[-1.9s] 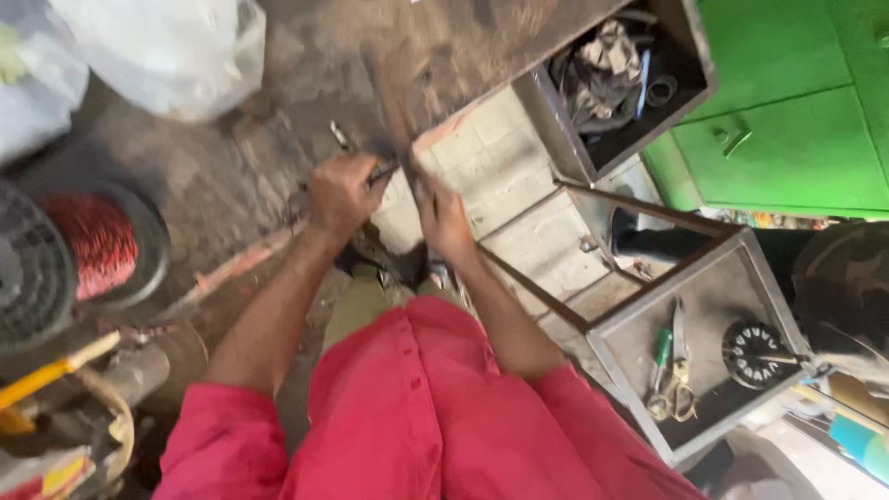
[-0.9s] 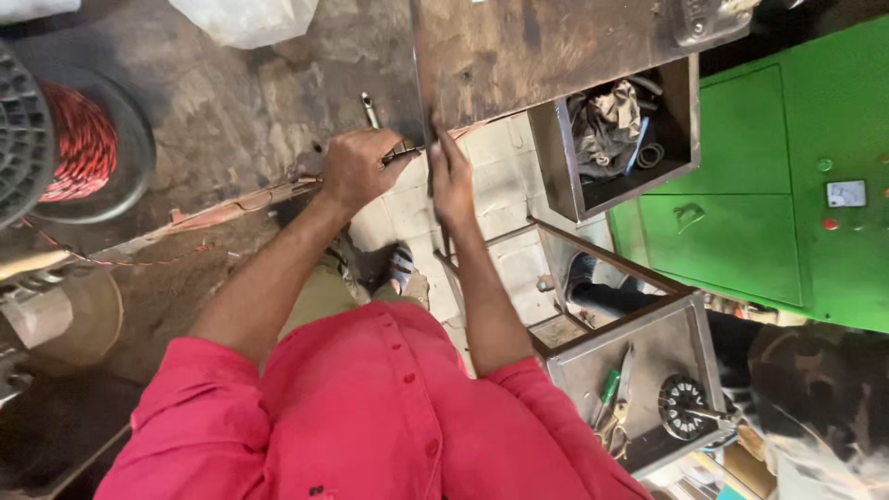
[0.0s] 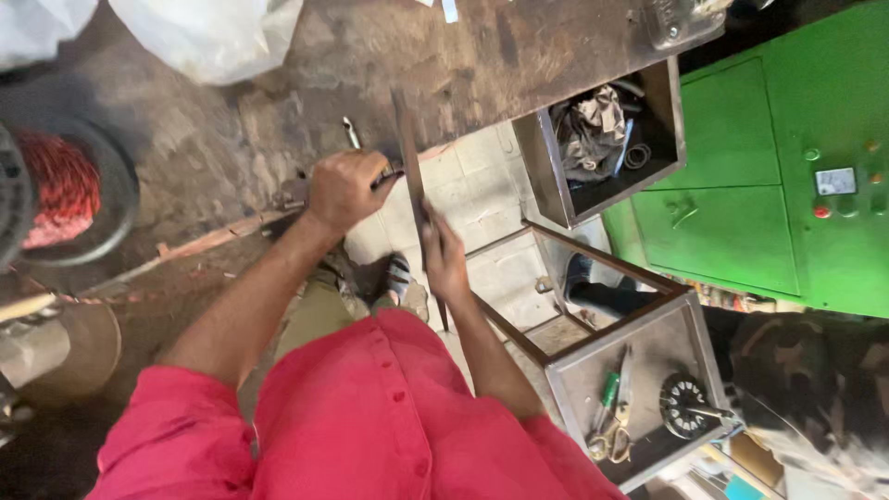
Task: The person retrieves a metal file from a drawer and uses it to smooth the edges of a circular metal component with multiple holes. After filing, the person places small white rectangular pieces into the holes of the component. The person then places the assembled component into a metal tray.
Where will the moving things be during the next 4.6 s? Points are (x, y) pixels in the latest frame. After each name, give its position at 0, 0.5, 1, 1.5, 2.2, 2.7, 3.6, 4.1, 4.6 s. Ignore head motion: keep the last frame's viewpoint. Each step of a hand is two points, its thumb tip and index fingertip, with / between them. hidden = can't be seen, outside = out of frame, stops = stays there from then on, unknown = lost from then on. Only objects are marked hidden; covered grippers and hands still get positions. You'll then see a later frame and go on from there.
long flat metal file: (418, 206) (421, 181) (419, 155) (422, 149) (436, 214) (441, 215) (425, 154) (429, 171) (435, 190)
right hand: (427, 223)/(426, 199) (430, 203)/(429, 179) (428, 187)/(428, 160) (430, 183)/(432, 161) (438, 222)/(436, 191) (446, 226)/(446, 195) (432, 178)/(431, 149) (438, 194)/(439, 166) (442, 215)/(441, 187)

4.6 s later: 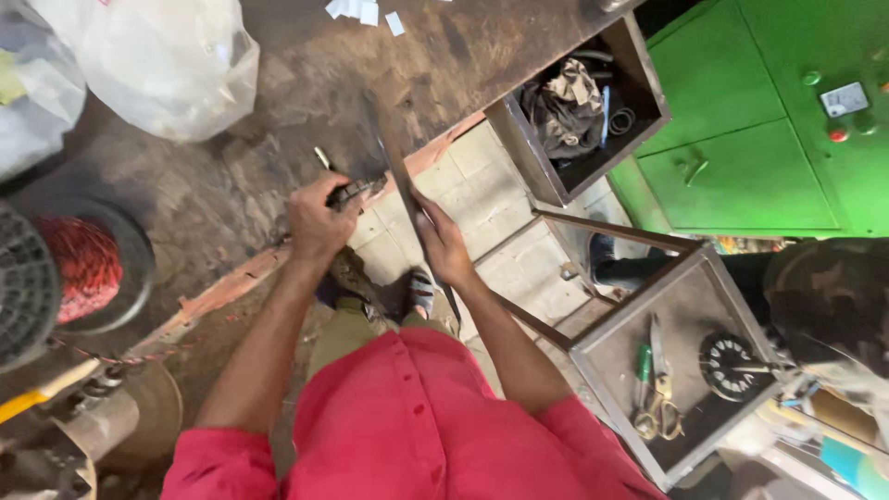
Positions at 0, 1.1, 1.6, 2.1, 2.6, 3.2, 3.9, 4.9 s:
long flat metal file: (413, 206) (446, 274) (455, 280) (438, 265) (402, 162) (398, 135) (421, 128) (452, 222)
round slotted metal stator with shaft: (344, 193) (366, 219) (372, 218) (361, 211) (359, 216) (386, 246) (400, 193) (389, 185)
left hand: (379, 201)/(364, 190) (378, 225)/(369, 219) (388, 224)/(377, 211) (379, 221)/(368, 213) (379, 218)/(361, 214) (340, 227)/(380, 239) (410, 200)/(404, 181) (404, 194)/(390, 191)
right hand: (426, 227)/(421, 202) (448, 274)/(441, 251) (455, 270)/(452, 245) (439, 254)/(433, 230) (399, 158)/(403, 127) (391, 260)/(385, 259) (452, 214)/(460, 192) (466, 251)/(457, 225)

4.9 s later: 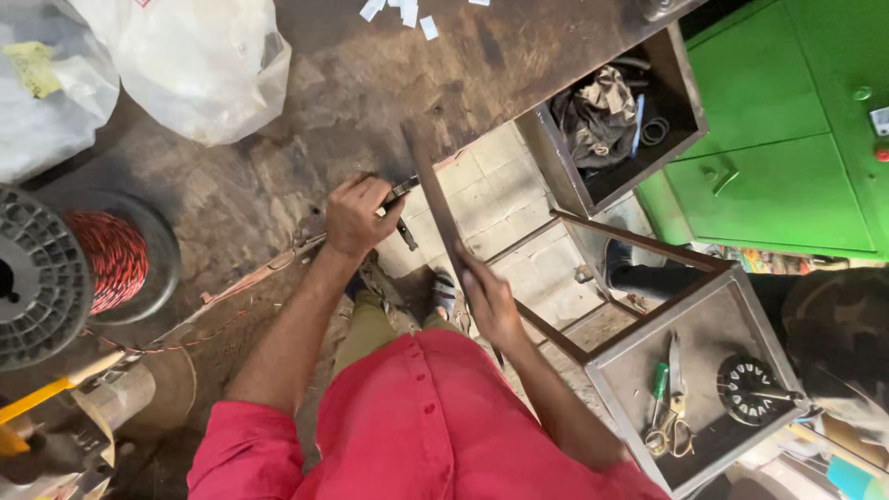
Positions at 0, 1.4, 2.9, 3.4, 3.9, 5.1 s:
long flat metal file: (450, 240) (402, 151) (386, 158) (409, 169) (444, 311) (408, 149)
round slotted metal stator with shaft: (389, 199) (383, 217) (375, 219) (388, 229) (386, 230) (387, 198)
left hand: (405, 207)/(390, 205) (398, 212)/(381, 209) (384, 222)/(381, 208) (402, 226)/(389, 218) (402, 219)/(383, 214) (408, 218)/(384, 217)
right hand: (464, 267)/(457, 240) (425, 177)/(426, 151) (439, 280)/(436, 278) (427, 199)/(428, 164) (455, 300)/(449, 269) (426, 206)/(425, 180)

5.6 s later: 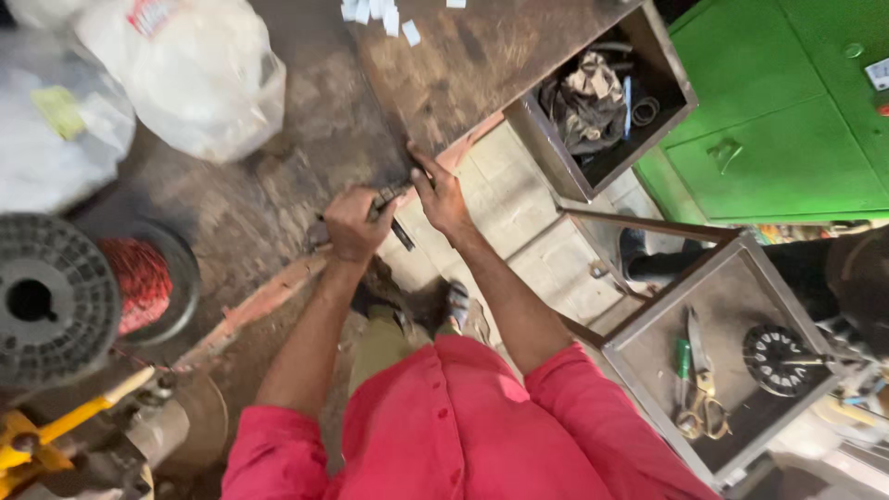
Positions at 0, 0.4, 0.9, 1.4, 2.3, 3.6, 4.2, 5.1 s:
long flat metal file: (397, 128) (439, 278) (431, 254) (446, 293) (444, 235) (396, 134) (398, 161) (399, 256)
round slotted metal stator with shaft: (379, 203) (384, 219) (380, 212) (387, 219) (383, 200) (376, 199) (379, 214) (366, 220)
right hand: (418, 190)/(416, 166) (450, 288)/(444, 263) (446, 269)/(443, 247) (457, 292)/(454, 264) (455, 262)/(452, 238) (429, 197)/(428, 177) (428, 197)/(429, 172) (429, 267)/(429, 243)

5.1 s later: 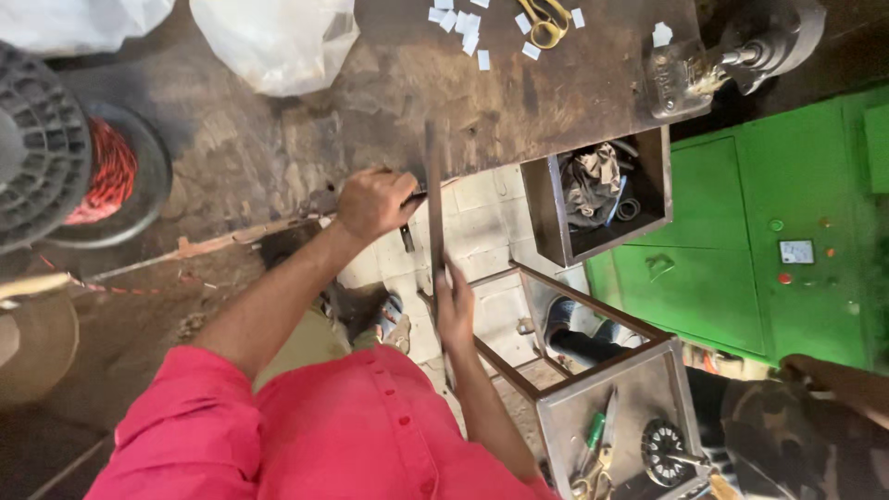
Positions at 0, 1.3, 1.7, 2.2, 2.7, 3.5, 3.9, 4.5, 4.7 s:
long flat metal file: (436, 250) (463, 226) (453, 147) (459, 143) (468, 143) (455, 293) (443, 206) (455, 280) (456, 158)
round slotted metal stator with shaft: (406, 203) (420, 204) (415, 183) (423, 191) (429, 184) (415, 209) (411, 203) (421, 195) (423, 187)
left hand: (422, 198)/(409, 190) (425, 207)/(421, 191) (438, 188)/(416, 183) (439, 191)/(421, 182) (443, 189)/(421, 183) (425, 200)/(413, 188) (428, 195)/(419, 183) stops
right hand: (444, 269)/(449, 246) (464, 265)/(466, 243) (452, 208)/(459, 185) (455, 198)/(462, 177) (461, 196)/(468, 174) (463, 310)/(467, 284) (452, 244)/(455, 220) (458, 298)/(463, 272) (451, 214)/(455, 193)

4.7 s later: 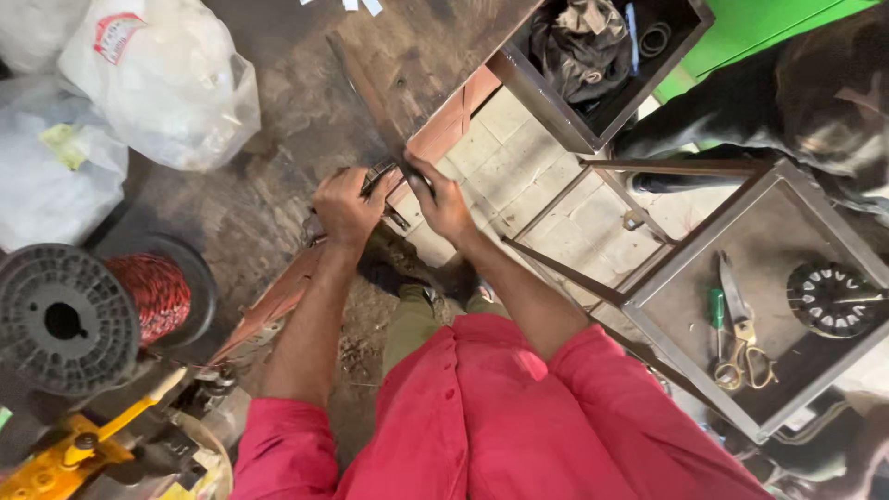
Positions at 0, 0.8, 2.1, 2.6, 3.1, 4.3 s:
long flat metal file: (392, 136) (435, 224) (383, 116) (397, 145) (417, 214) hidden
round slotted metal stator with shaft: (374, 183) (371, 194) (366, 170) (368, 178) (375, 195) outside
left hand: (390, 189)/(370, 189) (386, 204)/(372, 196) (390, 176)/(366, 178) (391, 184)/(368, 189) (393, 191)/(374, 192) outside
right hand: (417, 191)/(412, 168) (460, 262)/(452, 236) (412, 174)/(409, 148) (427, 201)/(423, 175) (448, 258)/(444, 233) (614, 8)/outside

